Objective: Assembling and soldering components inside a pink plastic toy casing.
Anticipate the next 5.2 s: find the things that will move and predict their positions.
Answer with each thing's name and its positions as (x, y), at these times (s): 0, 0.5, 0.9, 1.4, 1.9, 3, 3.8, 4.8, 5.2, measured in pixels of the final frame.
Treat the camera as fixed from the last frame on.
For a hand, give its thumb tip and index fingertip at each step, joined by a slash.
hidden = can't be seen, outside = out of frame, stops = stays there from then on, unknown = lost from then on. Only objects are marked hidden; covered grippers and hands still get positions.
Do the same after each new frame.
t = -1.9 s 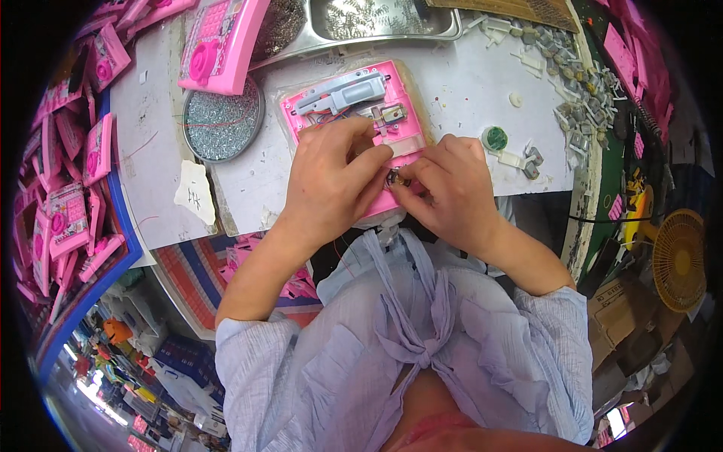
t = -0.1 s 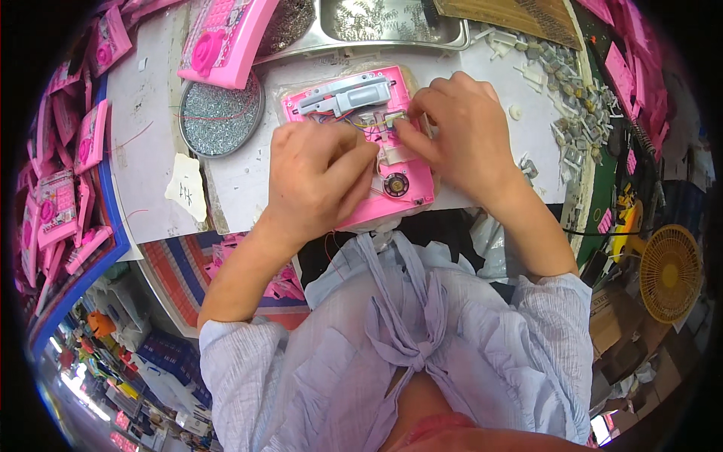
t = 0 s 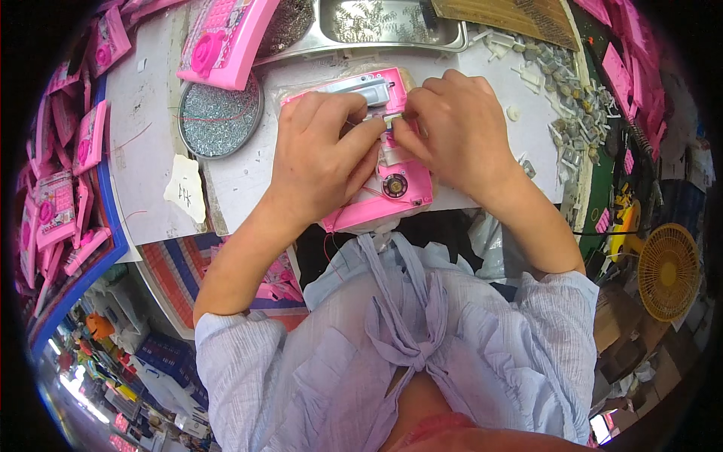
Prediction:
pink plastic back cover: hidden hidden hidden hidden hidden hidden (657, 87) (476, 80) (375, 115)
left hand: (368, 147)/(380, 124) (377, 138)/(381, 120) (377, 138)/(383, 118) (384, 131)/(384, 118) (385, 128)/(383, 117) (373, 108)/(380, 89) (331, 126)/(327, 110) (386, 149)/(387, 110) (325, 138)/(286, 83)
right hand: (404, 125)/(419, 120) (404, 123)/(419, 123) (410, 121)/(423, 118) (424, 110)/(428, 110) (409, 121)/(420, 119) (611, 68)/(613, 58) (669, 149)/(675, 131) (480, 184)/(497, 122) (458, 151)/(465, 88)

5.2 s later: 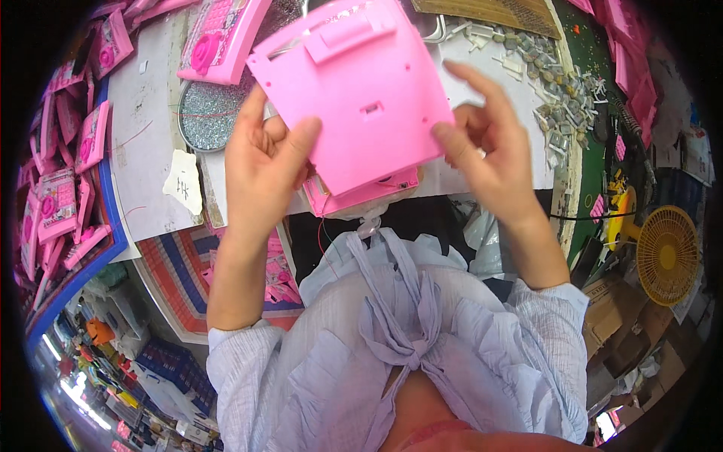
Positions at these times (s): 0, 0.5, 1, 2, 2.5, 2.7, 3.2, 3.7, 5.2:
pink plastic back cover: (352, 96) (345, 135) stops
left hand: (310, 123)/(275, 77) (315, 149)/(278, 103) (315, 150)/(277, 108) (341, 220)/(300, 140) (225, 122)/(220, 118) (224, 122)/(220, 121) (199, 149)/(196, 146) (291, 118)/(282, 129) (207, 124)/(207, 123)
right hand: (436, 130)/(441, 73) (402, 154)/(397, 117) (399, 162)/(385, 128) (350, 179)/(305, 151) (357, 163)/(315, 149) (345, 162)/(321, 150) (232, 131)/(233, 127) (394, 52)/(387, 52) (237, 129)/(237, 130)

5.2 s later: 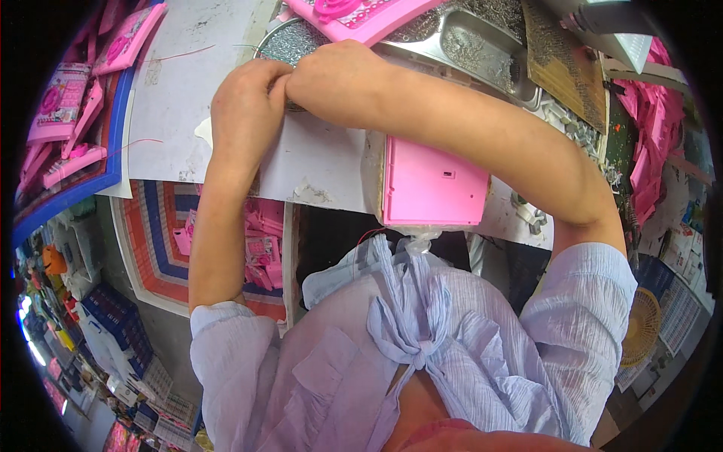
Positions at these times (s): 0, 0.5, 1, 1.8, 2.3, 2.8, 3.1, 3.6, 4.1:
gray electric screwdriver: (612, 18) hidden hidden hidden hidden hidden (610, 215) (596, 210) (604, 223)
left hand: (286, 76)/(283, 75) (263, 75)/(262, 66) (439, 194)/(438, 185) (325, 101)/(313, 92) (292, 81)/(277, 86) (328, 97)/(308, 106) (423, 182)/(424, 176) (386, 151)/(378, 138) (300, 72)/(288, 74)
right hand: (318, 97)/(313, 97) (370, 82)/(368, 77) (495, 170)/(495, 162) (479, 167)/(487, 160) (488, 161)/(499, 146) unknown

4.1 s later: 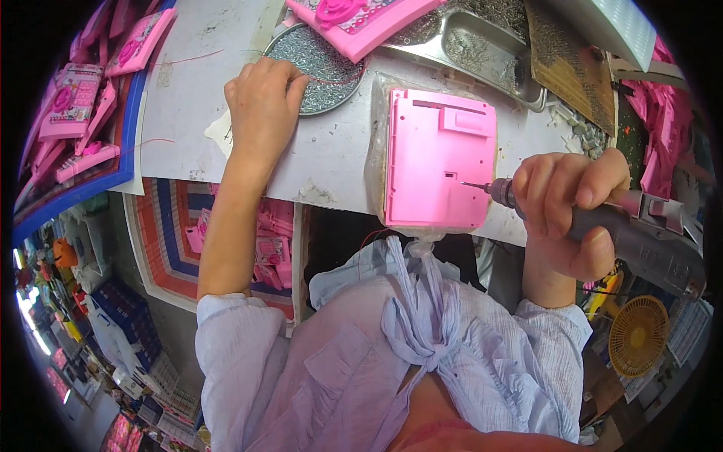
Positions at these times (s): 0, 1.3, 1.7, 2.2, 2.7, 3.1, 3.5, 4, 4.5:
gray electric screwdriver: (604, 224) (600, 297) (604, 261) (632, 152) (620, 126) (594, 197) (578, 161) (517, 54) (529, 101)
left hand: (306, 77)/(295, 79) (435, 193)/(420, 192) (436, 195)/(423, 193) (438, 198)/(424, 196) (439, 201)/(429, 196) (426, 187)/(425, 175) (409, 177)/(401, 166) (413, 199)/(404, 197) (414, 195)/(408, 189)
right hand: (600, 252)/(589, 192) (531, 294)/(548, 274) (520, 243)/(538, 231) (597, 155)/(596, 144) (600, 130)/(590, 111) (586, 265)/(574, 198) (585, 213)/(561, 152) (413, 52)/(440, 58) (381, 96)/(427, 87)

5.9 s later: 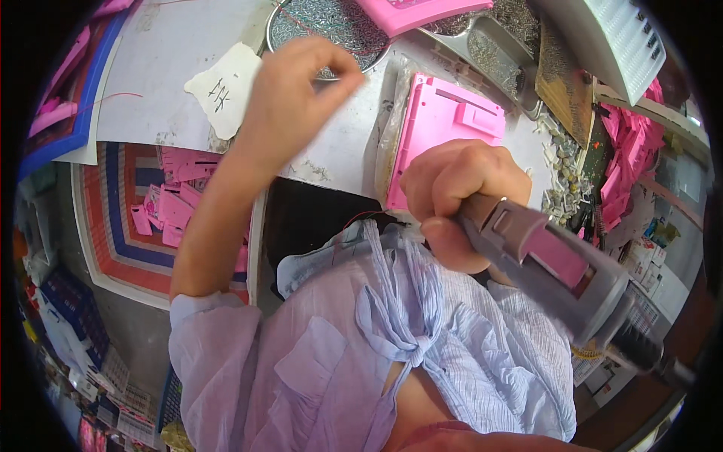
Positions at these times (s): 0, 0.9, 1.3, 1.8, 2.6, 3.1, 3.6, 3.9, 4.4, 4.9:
pink toy casing with circuit board, motor and speaker: (447, 147) (447, 147) (447, 147) (447, 147) (447, 147) (453, 155) (207, 242) hidden hidden hidden
pink plastic back cover: (450, 144) (450, 144) (450, 144) (450, 144) (450, 144) (454, 152) (207, 241) hidden hidden hidden
gray electric screwdriver: (531, 258) (566, 308) (583, 290) (624, 214) (621, 228) (646, 284) (646, 169) (665, 155) (627, 29) (627, 29)
pink toy casing with circuit board and loose wires: (420, 9) (420, 9) (420, 9) (420, 9) (420, 9) (420, 9) (420, 9) (420, 9) hidden (432, 141)
left hand: (354, 83)/(347, 82) (395, 199)/(425, 177) (392, 188)/(419, 169) (431, 174)/(459, 160) (429, 173)/(459, 160) (452, 126)/(461, 97) (189, 251)/(180, 259) (310, 72)/(282, 13) unknown
right hand: (416, 218)/(446, 207) (485, 300)/(492, 260) (491, 281)/(499, 251) (594, 188)/(588, 174) (586, 208)/(575, 192) (624, 278)/(622, 248) (625, 145)/(628, 121) (617, 135)/(642, 126) (556, 182)/(581, 152) (468, 159)/(436, 131)

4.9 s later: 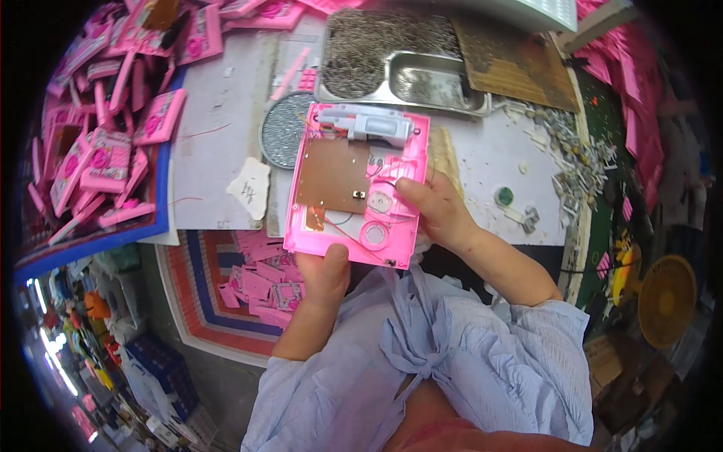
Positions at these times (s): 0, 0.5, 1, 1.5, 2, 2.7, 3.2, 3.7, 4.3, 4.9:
pink toy casing with circuit board and loose wires: (358, 183) (408, 182) stops
left hand: (334, 240)/(302, 183) (405, 255)/(411, 197) (409, 241)/(429, 174) (409, 242)/(430, 205) (375, 240)/(372, 234) (383, 251)/(375, 225) (370, 225)/(363, 204) (360, 181)/(354, 171) (334, 164)/(342, 162) (369, 135)/(370, 167)
right hand: (398, 183)/(374, 173) (441, 176)/(457, 184) (478, 179)/(473, 194) (440, 322)/(428, 306) (418, 248)/(406, 215) (384, 228)/(384, 213) (374, 164)/(370, 158) (373, 163)/(365, 160) (350, 156)/(351, 150) (416, 105)/(417, 90)

